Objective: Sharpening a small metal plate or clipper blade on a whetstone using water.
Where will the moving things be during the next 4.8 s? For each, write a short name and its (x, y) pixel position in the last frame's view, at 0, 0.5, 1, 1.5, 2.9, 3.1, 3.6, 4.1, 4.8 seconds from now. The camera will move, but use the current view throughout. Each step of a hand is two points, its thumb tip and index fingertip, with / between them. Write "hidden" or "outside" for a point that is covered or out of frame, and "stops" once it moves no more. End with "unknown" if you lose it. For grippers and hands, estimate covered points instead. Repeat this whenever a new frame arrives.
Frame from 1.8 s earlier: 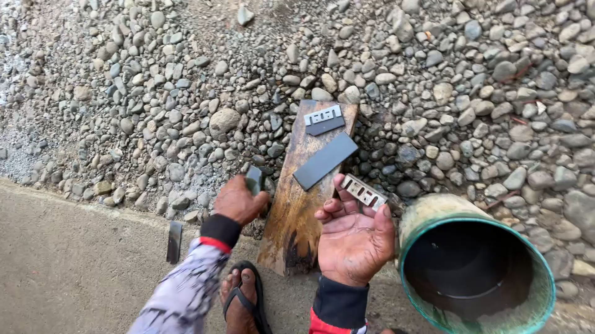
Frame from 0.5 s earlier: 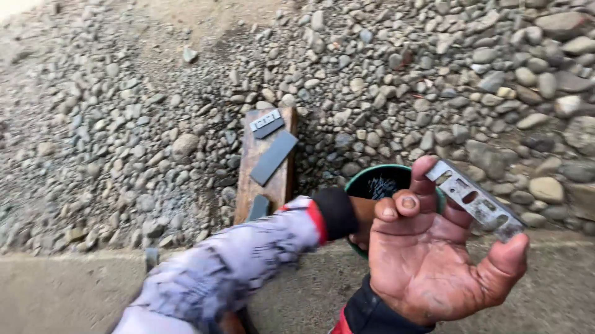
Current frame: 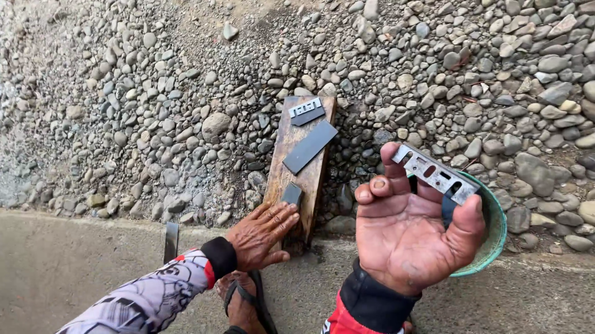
slotted silver metal blade: (435, 173) (335, 191) (292, 199) (281, 202) (275, 192) (275, 193) (278, 191) (275, 197) (267, 203)
small worn gray-green whetstone: (291, 197) (297, 206) (303, 202) (291, 194) (301, 197) (301, 199) (304, 196) (288, 192) (303, 190)
left hand: (289, 256)/(294, 214) (294, 225)/(317, 229) (287, 223)/(321, 220) (279, 222)/(310, 210) (289, 224)/(322, 216) (289, 224)/(322, 216) (292, 223)/(321, 211) (277, 215)/(302, 206) (293, 220)/(314, 207)
right hand: (481, 205)/(427, 167) (313, 165)/(314, 170) (287, 205)/(303, 194) (275, 212)/(293, 200) (267, 204)/(283, 186) (267, 205)/(283, 187) (267, 198)/(288, 193) (267, 202)/(285, 198) (261, 208)/(276, 202)

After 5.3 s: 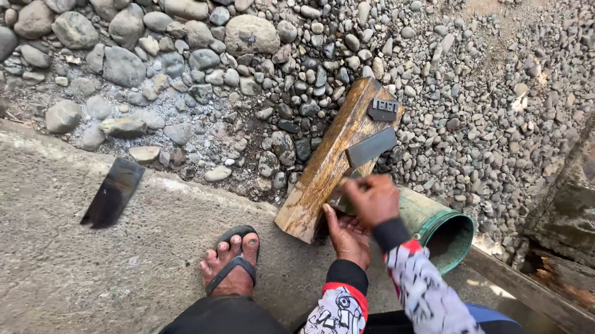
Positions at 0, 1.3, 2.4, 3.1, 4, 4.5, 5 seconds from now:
slotted silver metal blade: (351, 181) hidden (356, 189) hidden hidden (342, 193) (335, 198)
small worn gray-green whetstone: (344, 193) (345, 192) (347, 189) (346, 192) (346, 191) (349, 182) (351, 182)
right hand: (346, 185)/(359, 186) (354, 181)/(364, 189) (354, 188)/(360, 194) (358, 182)/(368, 189) (356, 180)/(364, 188) (337, 197)/(350, 197) (331, 203)/(345, 197)

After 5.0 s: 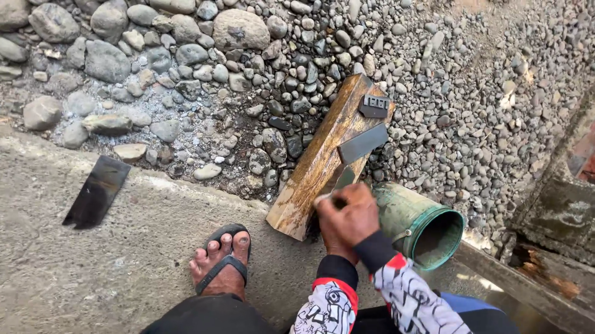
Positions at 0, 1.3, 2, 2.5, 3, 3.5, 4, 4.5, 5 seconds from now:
slotted silver metal blade: (326, 197) hidden hidden (388, 166) (350, 186) (354, 174) (349, 180) (347, 187) (357, 159)
small worn gray-green whetstone: (343, 181) (335, 193) (338, 191) (343, 186) stops
left hand: (319, 204)/(344, 200) (316, 206)/(345, 206) (315, 206)/(344, 210) (323, 198)/(338, 213) (335, 191)/(326, 186) (336, 189)/(329, 186) stops
right hand: (323, 202)/(336, 196) (338, 174)/(349, 177) (345, 180)/(358, 186) (409, 150)/(393, 168) (359, 175)/(352, 192) (361, 169)/(354, 196) (363, 169)/(354, 190) (355, 181)/(351, 198) (367, 156)/(360, 175)

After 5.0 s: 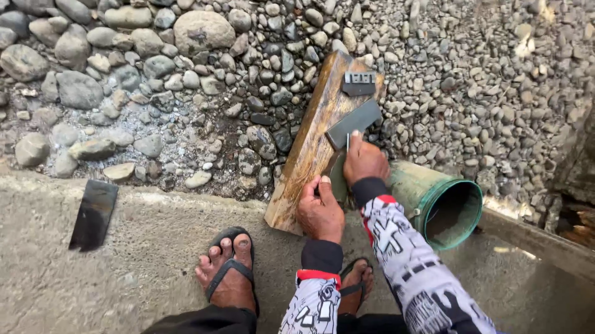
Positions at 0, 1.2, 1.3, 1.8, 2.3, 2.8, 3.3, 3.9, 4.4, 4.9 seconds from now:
slotted silver metal blade: (348, 144) (343, 184) (343, 182) (350, 149) (342, 177) (341, 174) (337, 188) (342, 180) (366, 208) (406, 195)
left hand: (325, 182)/(320, 182) (325, 176)/(320, 175) (325, 177)/(319, 177) (326, 180)/(321, 181) (282, 166)/(286, 157) (241, 166)/(259, 147) (216, 171)/(244, 145) (217, 177)/(253, 151) (204, 185)/(251, 147) (400, 215)/(387, 196)
right hand: (356, 139)/(355, 161) (350, 166)/(353, 186) (350, 168)/(351, 188) (357, 138)/(359, 160) (336, 192)/(350, 171) (336, 186)/(350, 168) (334, 205)/(346, 189) (342, 191)/(354, 176) (373, 216)/(359, 212) (407, 197)/(401, 192)

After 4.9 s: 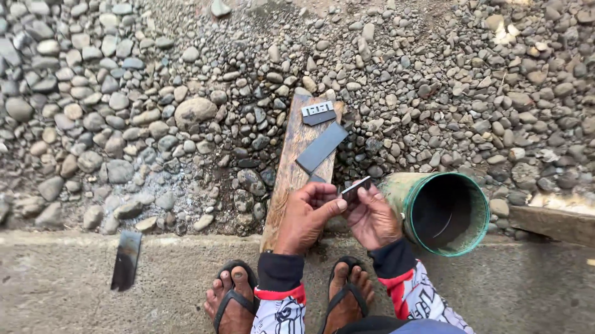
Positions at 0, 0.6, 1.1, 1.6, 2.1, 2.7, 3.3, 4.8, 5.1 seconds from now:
slotted silver metal blade: (355, 188) (362, 191) (365, 193) (363, 198) (361, 196) (360, 193) (324, 209) hidden hidden
small worn gray-green whetstone: (317, 180) (317, 180) (317, 180) (317, 180) (317, 180) (317, 180) (317, 196) (322, 198) (323, 201)
left hand: (342, 204)/(337, 192) (375, 208)/(373, 186) (382, 210)/(382, 191) (384, 223)/(377, 185) (381, 218)/(375, 185) (378, 211)/(374, 195) (306, 199)/(302, 191) (297, 203)/(287, 190) (342, 220)/(306, 194)
right hand: (363, 191)/(355, 187) (375, 194)/(370, 192) (379, 195)/(373, 191) (377, 199)/(369, 204) (379, 198)/(372, 202) (371, 196)/(364, 195) (329, 204)/(329, 213) (334, 179)/(340, 175) (335, 122)/(338, 124)

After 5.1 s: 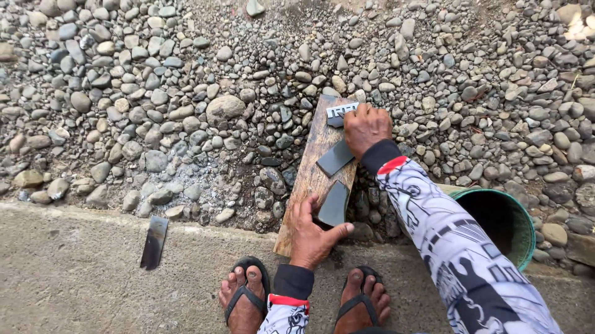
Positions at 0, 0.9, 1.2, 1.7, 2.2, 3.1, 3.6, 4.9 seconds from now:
small worn gray-green whetstone: (333, 204) (293, 181) (320, 145) (322, 150) (322, 150) (322, 150) (319, 151) (326, 133)
rectangular blue-gray whetstone: (336, 158) (345, 162) (333, 201) (322, 200) (322, 200) (322, 200) (322, 200) (319, 191)
dark flat steel plane blade: (154, 243) (154, 243) (154, 243) hidden hidden (358, 214) (368, 209) (373, 208)
left hand: (351, 227)/(316, 196) (309, 192)/(282, 178) (331, 162)/(309, 139) (156, 215)/(132, 210) (163, 223)/(146, 224) (339, 187)/(341, 189) (329, 175)/(292, 149) (334, 216)/(313, 193)
right hand: (355, 122)/(358, 126) (349, 172)/(335, 161) (335, 215)/(321, 203) (448, 220)/(451, 211) (456, 220)/(451, 218) (370, 207)/(368, 198) (374, 205)/(362, 194) (394, 199)/(361, 205)

